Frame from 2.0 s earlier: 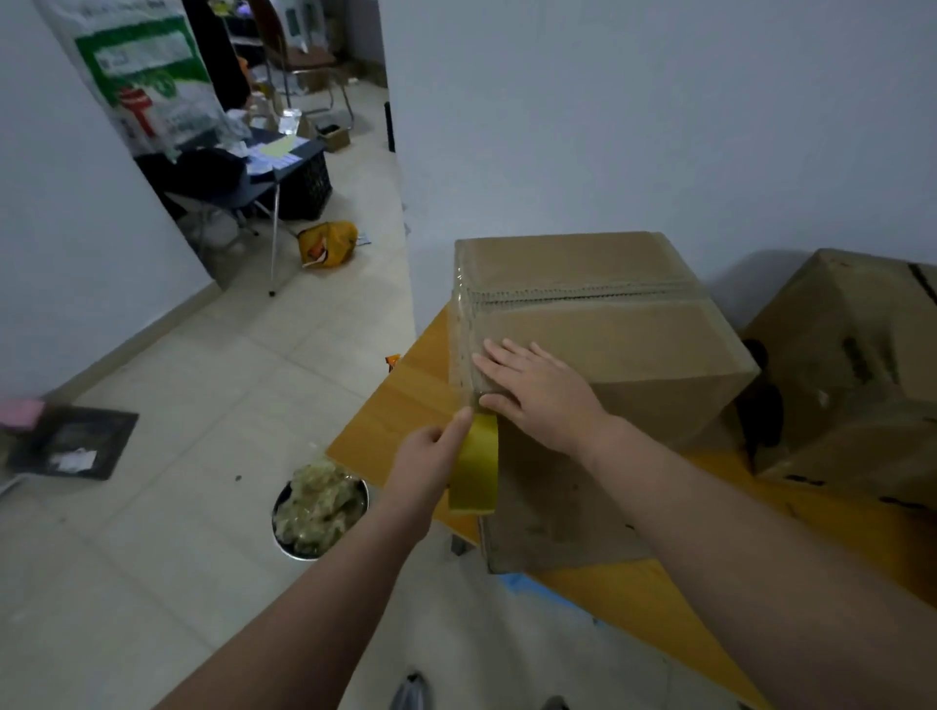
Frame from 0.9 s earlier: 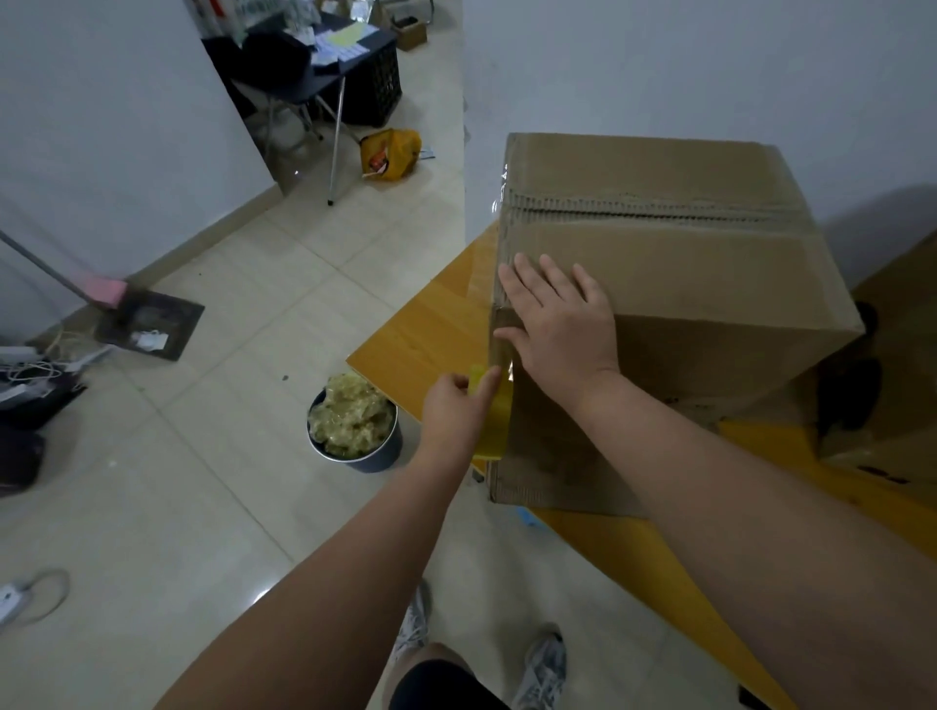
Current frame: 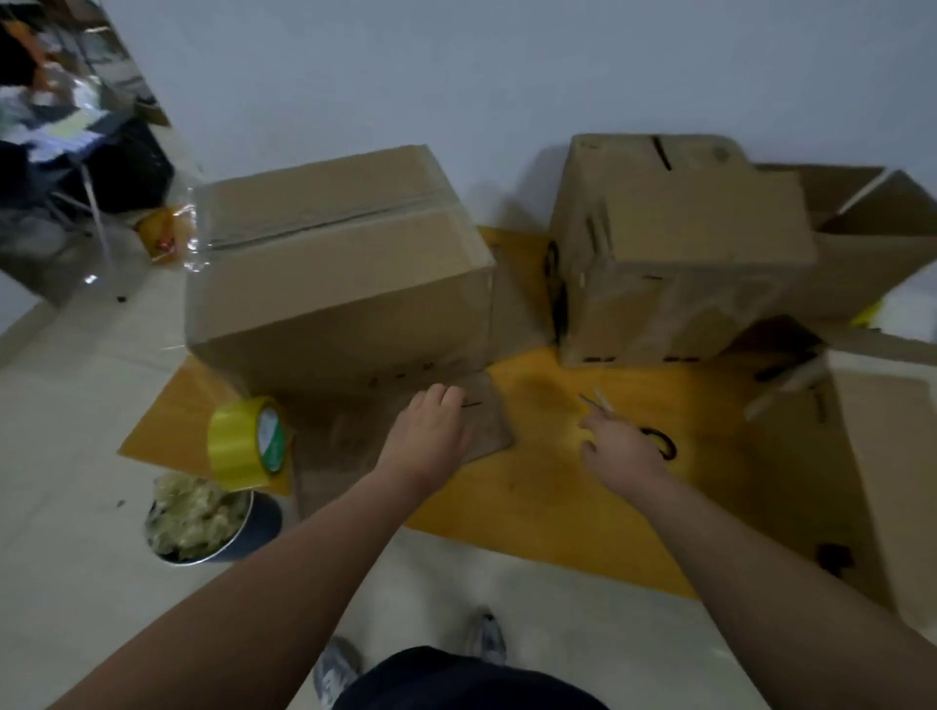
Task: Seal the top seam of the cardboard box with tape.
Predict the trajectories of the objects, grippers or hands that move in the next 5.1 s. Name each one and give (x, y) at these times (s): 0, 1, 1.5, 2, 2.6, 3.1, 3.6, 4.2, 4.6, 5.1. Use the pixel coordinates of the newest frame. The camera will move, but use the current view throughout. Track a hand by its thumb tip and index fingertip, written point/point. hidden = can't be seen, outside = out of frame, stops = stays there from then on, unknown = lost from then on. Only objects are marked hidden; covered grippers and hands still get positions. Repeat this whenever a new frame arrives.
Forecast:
yellowish packing tape roll: (247, 442) (247, 442) (245, 445) (236, 461) (223, 461) (224, 485) (346, 468) (529, 461) (532, 436) (566, 424)
black-handled scissors: (630, 427) (484, 425) (311, 399) (284, 391) (267, 389) (265, 421) (492, 414) (633, 472) stops
left hand: (471, 412)/(464, 391) (399, 407)/(391, 395) (232, 408)/(213, 405) (215, 399)/(219, 410) (214, 395)/(214, 406) (211, 421)/(215, 429) (352, 404)/(346, 410) (552, 401)/(547, 410) (551, 403)/(543, 369) (582, 395)/(577, 387)
right hand: (586, 438)/(581, 420) (496, 448)/(481, 415) (319, 439)/(323, 405) (282, 413)/(289, 391) (271, 412)/(277, 395) (266, 448)/(284, 416) (481, 433)/(505, 431) (561, 418)/(556, 396) (559, 377)/(557, 386) (604, 364)/(607, 338)

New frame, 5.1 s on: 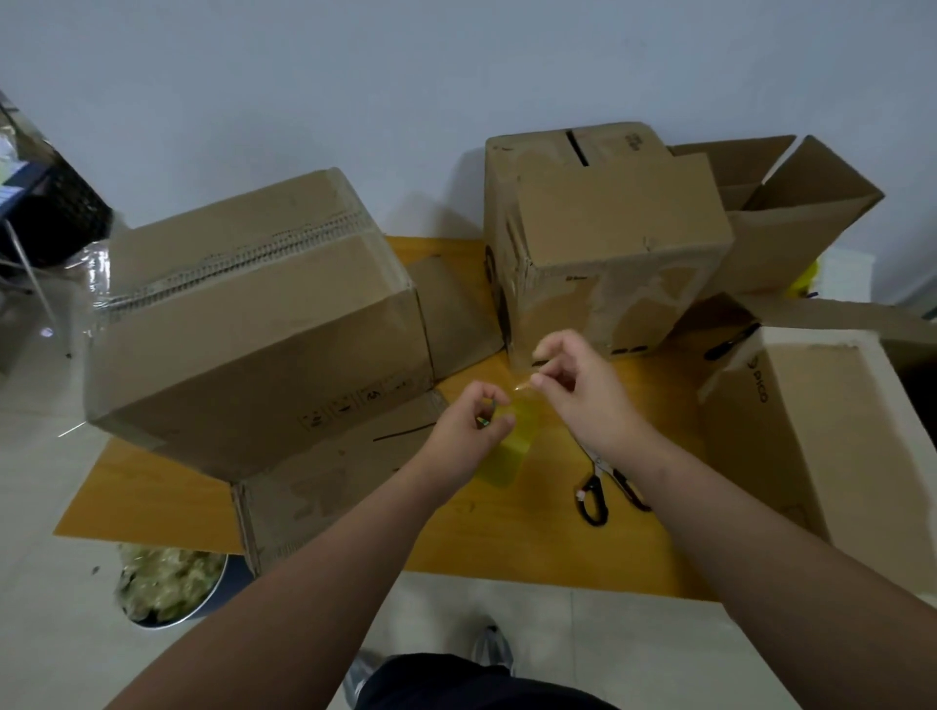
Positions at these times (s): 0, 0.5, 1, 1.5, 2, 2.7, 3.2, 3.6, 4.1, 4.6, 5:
brown cardboard box with handwriting: (261, 337) (261, 337) (261, 337) (261, 337) (240, 346) (165, 311) (180, 313) (180, 313) (180, 313) (209, 321) (203, 309)
left hand: (516, 411)/(511, 403) (532, 421)/(529, 409) (527, 464)/(540, 432) (365, 414)/(371, 396) (60, 412)/(123, 366) (193, 399)/(236, 348) (238, 405)/(262, 338) (228, 401)/(249, 335) (239, 411)/(253, 337) (60, 381)/(111, 331) (108, 328)/(155, 301)
right hand: (533, 376)/(530, 350) (537, 404)/(535, 411) (574, 442)/(585, 401) (394, 383)/(416, 359) (169, 326)/(307, 358) (271, 315)/(304, 323) (301, 395)/(325, 345) (284, 413)/(276, 344) (288, 390)/(277, 366) (323, 402)/(318, 355) (107, 311)/(149, 273)

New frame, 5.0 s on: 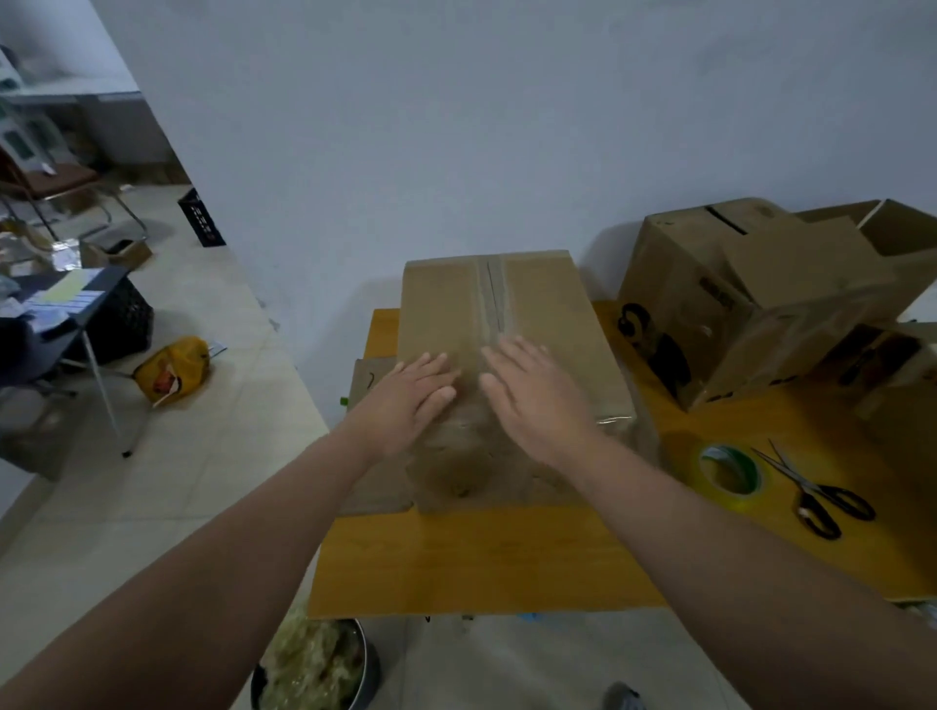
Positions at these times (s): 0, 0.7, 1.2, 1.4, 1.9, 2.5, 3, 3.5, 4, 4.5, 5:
brown cardboard box with handwriting: (501, 366) (503, 361) (503, 361) (503, 361) (503, 361) (506, 365) (502, 363) (517, 396) (516, 289) (495, 414) (507, 365)
left hand: (454, 386)/(460, 363) (476, 453)/(456, 355) (543, 427)/(531, 358) (547, 428)/(533, 359) (546, 422)/(531, 388) (482, 362)/(473, 333) (446, 286)/(396, 286) (369, 201)/(343, 249) (389, 362)/(344, 335) (477, 474)/(435, 394) (508, 448)/(534, 396)
right hand: (484, 368)/(484, 337) (466, 418)/(470, 366) (553, 409)/(578, 392) (568, 414)/(572, 379) (624, 357)/(623, 342) (596, 345)/(618, 319) (550, 264)/(582, 269) (630, 149)/(660, 194) (646, 344)/(667, 304) (560, 418)/(580, 370) (622, 339)/(623, 319)

